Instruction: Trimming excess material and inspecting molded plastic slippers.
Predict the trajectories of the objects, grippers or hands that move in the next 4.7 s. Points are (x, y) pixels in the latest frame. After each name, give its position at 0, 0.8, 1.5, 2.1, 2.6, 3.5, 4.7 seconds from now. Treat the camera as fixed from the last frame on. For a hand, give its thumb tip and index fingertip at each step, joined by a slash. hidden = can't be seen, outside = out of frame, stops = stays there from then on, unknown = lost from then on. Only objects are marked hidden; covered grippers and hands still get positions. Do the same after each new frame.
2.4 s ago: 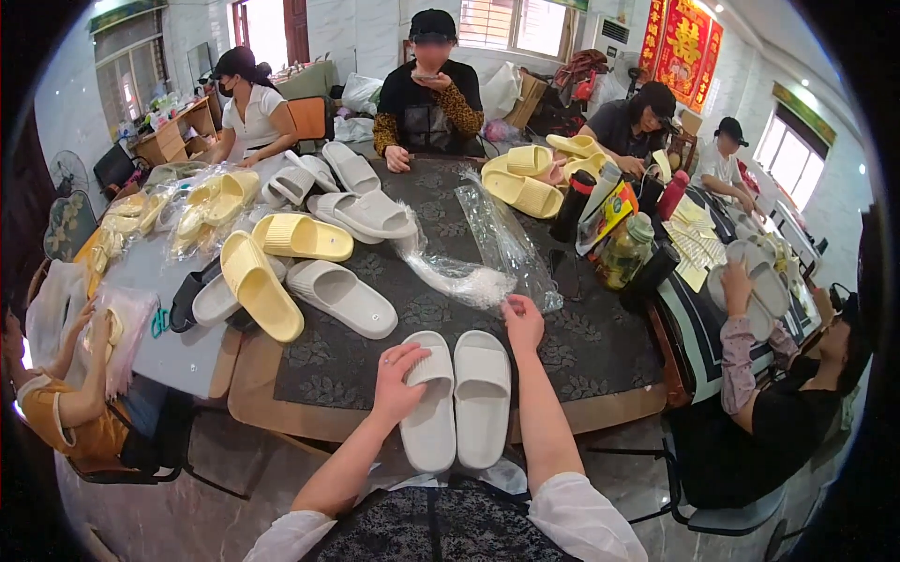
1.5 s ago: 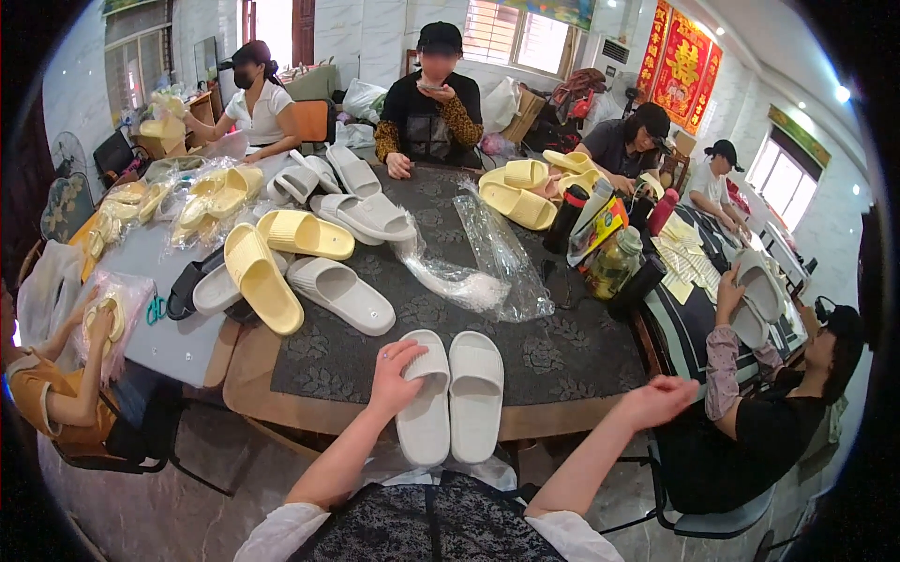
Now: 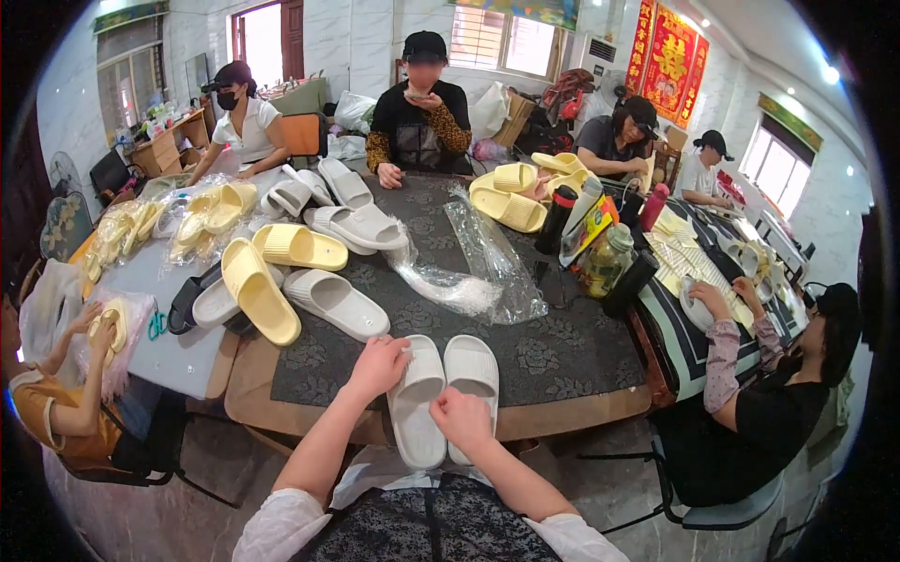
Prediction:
light grey slipper: (472, 393) (472, 393) (472, 393) (472, 393) (472, 393) (471, 406) (475, 414)
thin clear plastic loop fastener: hidden hidden (455, 372) (460, 367) (464, 362) hidden (439, 354)
left hand: (409, 356)/(408, 347) (405, 353)/(395, 351) (430, 324)/(429, 328) (436, 328)/(433, 331) (459, 342)/(455, 338) (465, 368)/(460, 366) (436, 335)/(437, 336)
right hand: (433, 404)/(443, 408) (423, 392)/(431, 390) (482, 417)/(486, 410) (535, 389)/(533, 392) (467, 393)/(473, 394) (456, 395)/(452, 395) (458, 431)/(457, 416)

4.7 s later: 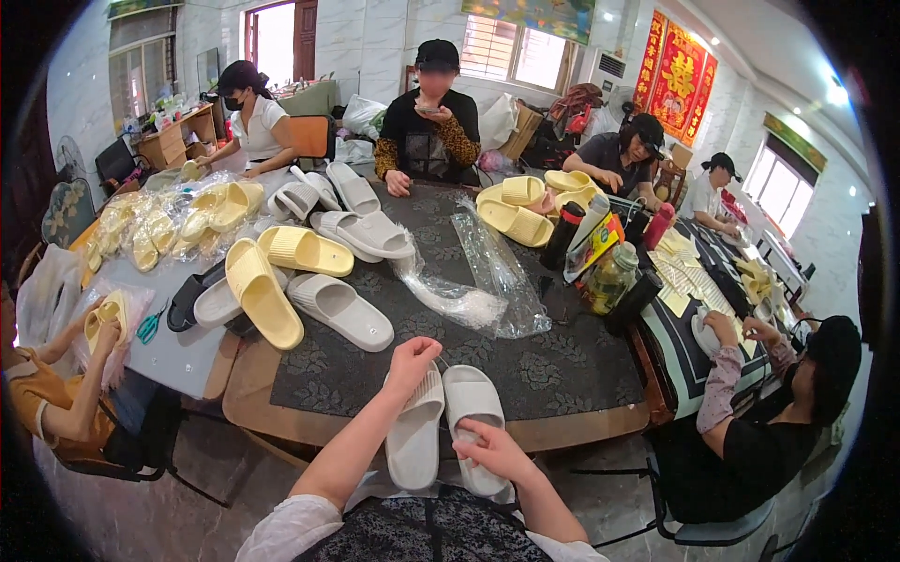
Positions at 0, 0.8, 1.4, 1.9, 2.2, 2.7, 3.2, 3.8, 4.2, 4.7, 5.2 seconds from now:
right hand: (458, 444)/(457, 428) (444, 363)/(443, 362) stops

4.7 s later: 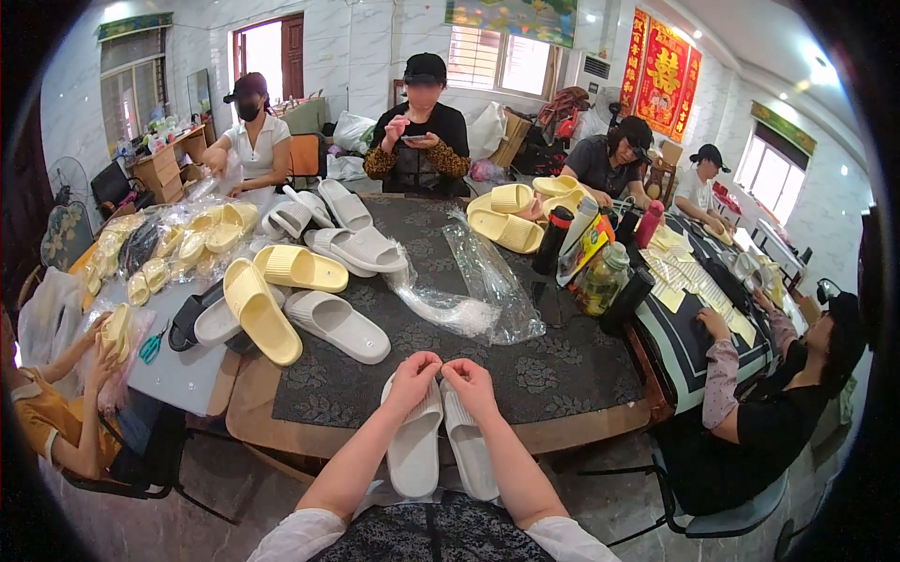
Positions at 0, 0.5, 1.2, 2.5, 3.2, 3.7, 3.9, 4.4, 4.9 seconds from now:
light grey slipper: (415, 434) (415, 434) (415, 434) (415, 434) (414, 428) (537, 422) (584, 380) stops
light grey slipper: (468, 438) (468, 438) (468, 438) (468, 438) (470, 425) (579, 405) (624, 368) (615, 380) (615, 380)
yellow slipper: hidden hidden hidden (204, 374) (234, 388) (369, 404) (414, 404) (421, 403) (360, 393)
yellow slipper: hidden hidden hidden (238, 381) (268, 401) (390, 450) (436, 451) (439, 447) (433, 439)
left hand: (438, 365)/(439, 364) (437, 364)/(439, 364) (438, 364)/(441, 364) (384, 355)/(387, 349) (275, 404)/(243, 391) (390, 472)/(369, 427) (436, 469)/(422, 427) (424, 408)/(415, 368) (350, 384)/(320, 363)
right hand: (446, 368)/(445, 369) (447, 370)/(447, 372) (447, 370)/(446, 373) (465, 359)/(469, 355) (426, 427)/(453, 424) (564, 408)/(571, 405) (600, 378)/(614, 376) (411, 452)/(425, 437) (448, 442)/(460, 438)

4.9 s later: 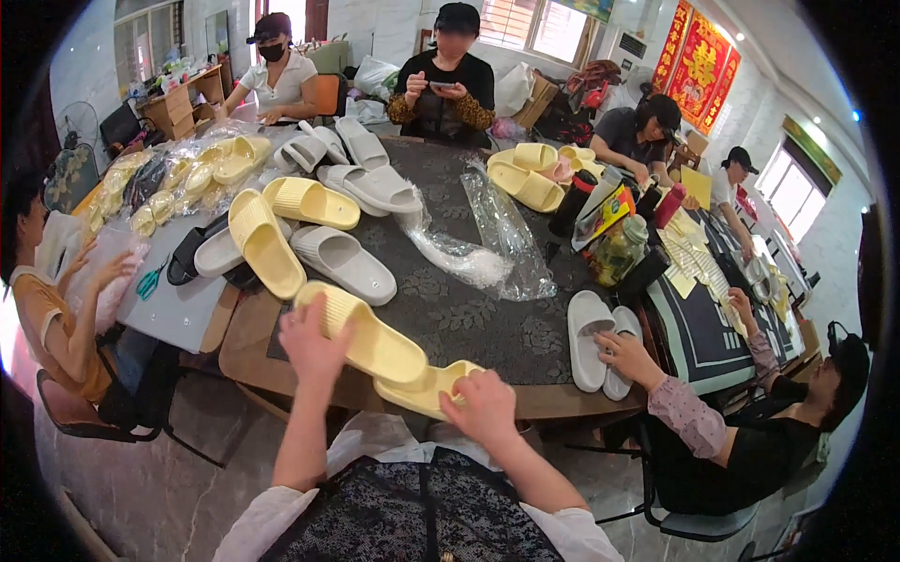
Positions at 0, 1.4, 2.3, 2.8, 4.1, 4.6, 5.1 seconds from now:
yellow slipper: (363, 334) (413, 372) (414, 371) (415, 371) (414, 378) stops
yellow slipper: (433, 391) (468, 371) stops
left hand: (352, 324)/(322, 300) (407, 356)/(415, 328) (407, 354)/(416, 327) (417, 354)/(416, 325) (397, 331)/(393, 324) (398, 333)/(395, 330) (383, 305)/(382, 304)
right hand: (447, 396)/(460, 393) (501, 288)/(506, 287) (665, 364)/(659, 356) (516, 368)/(513, 353) (436, 401)/(443, 407) (418, 370)/(424, 372) (419, 371)/(425, 371)

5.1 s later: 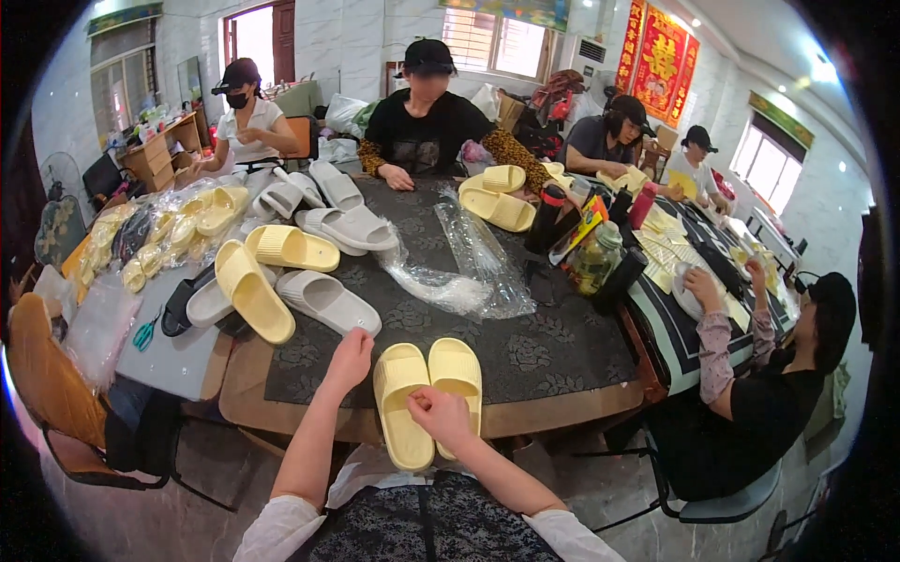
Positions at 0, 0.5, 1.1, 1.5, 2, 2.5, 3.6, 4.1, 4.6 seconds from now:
thin clear plastic loop fastener: hidden (430, 375) (436, 372) (440, 370) (444, 367) hidden hidden hidden (448, 354)
left hand: (371, 341)/(369, 340) (421, 330)/(422, 332) (427, 335)/(431, 333) (423, 334)/(433, 330) (438, 341)/(443, 341) (456, 360)/(456, 366) (452, 362)/(454, 363) (444, 356)/(448, 355) (428, 344)/(432, 340)
right hand: (411, 400)/(417, 400) (444, 422)/(446, 420) (548, 401)/(546, 400) (538, 393)/(529, 385) (455, 396)/(441, 394) (447, 394)/(443, 395) (461, 397)/(458, 383) (467, 407)/(463, 391) (471, 395)/(467, 387)

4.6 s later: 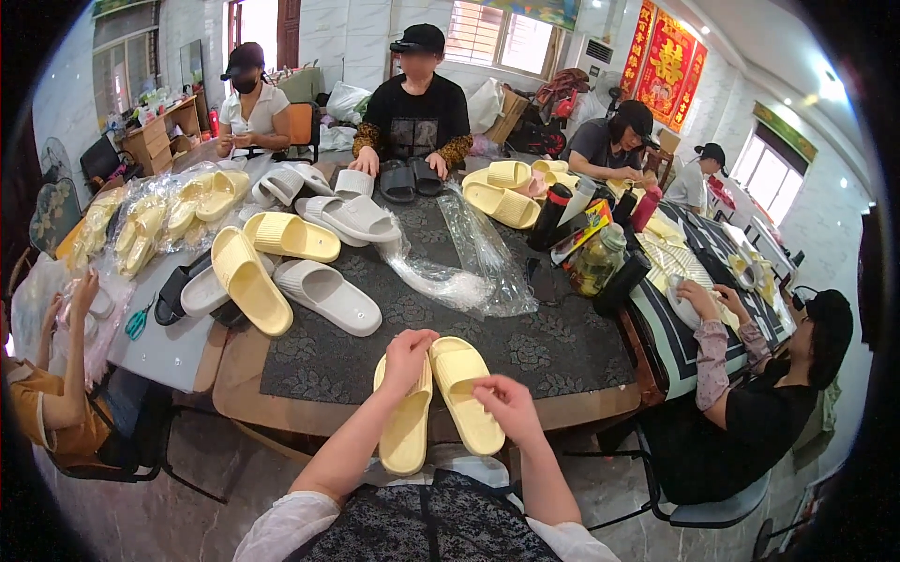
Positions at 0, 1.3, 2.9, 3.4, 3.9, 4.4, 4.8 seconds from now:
thin clear plastic loop fastener: (450, 351) (430, 338) (438, 340) (442, 345) (437, 348) (439, 347) (439, 335)
right hand: (473, 394)/(468, 386) (436, 345)/(437, 342) (441, 346)/(442, 344) outside outside outside outside

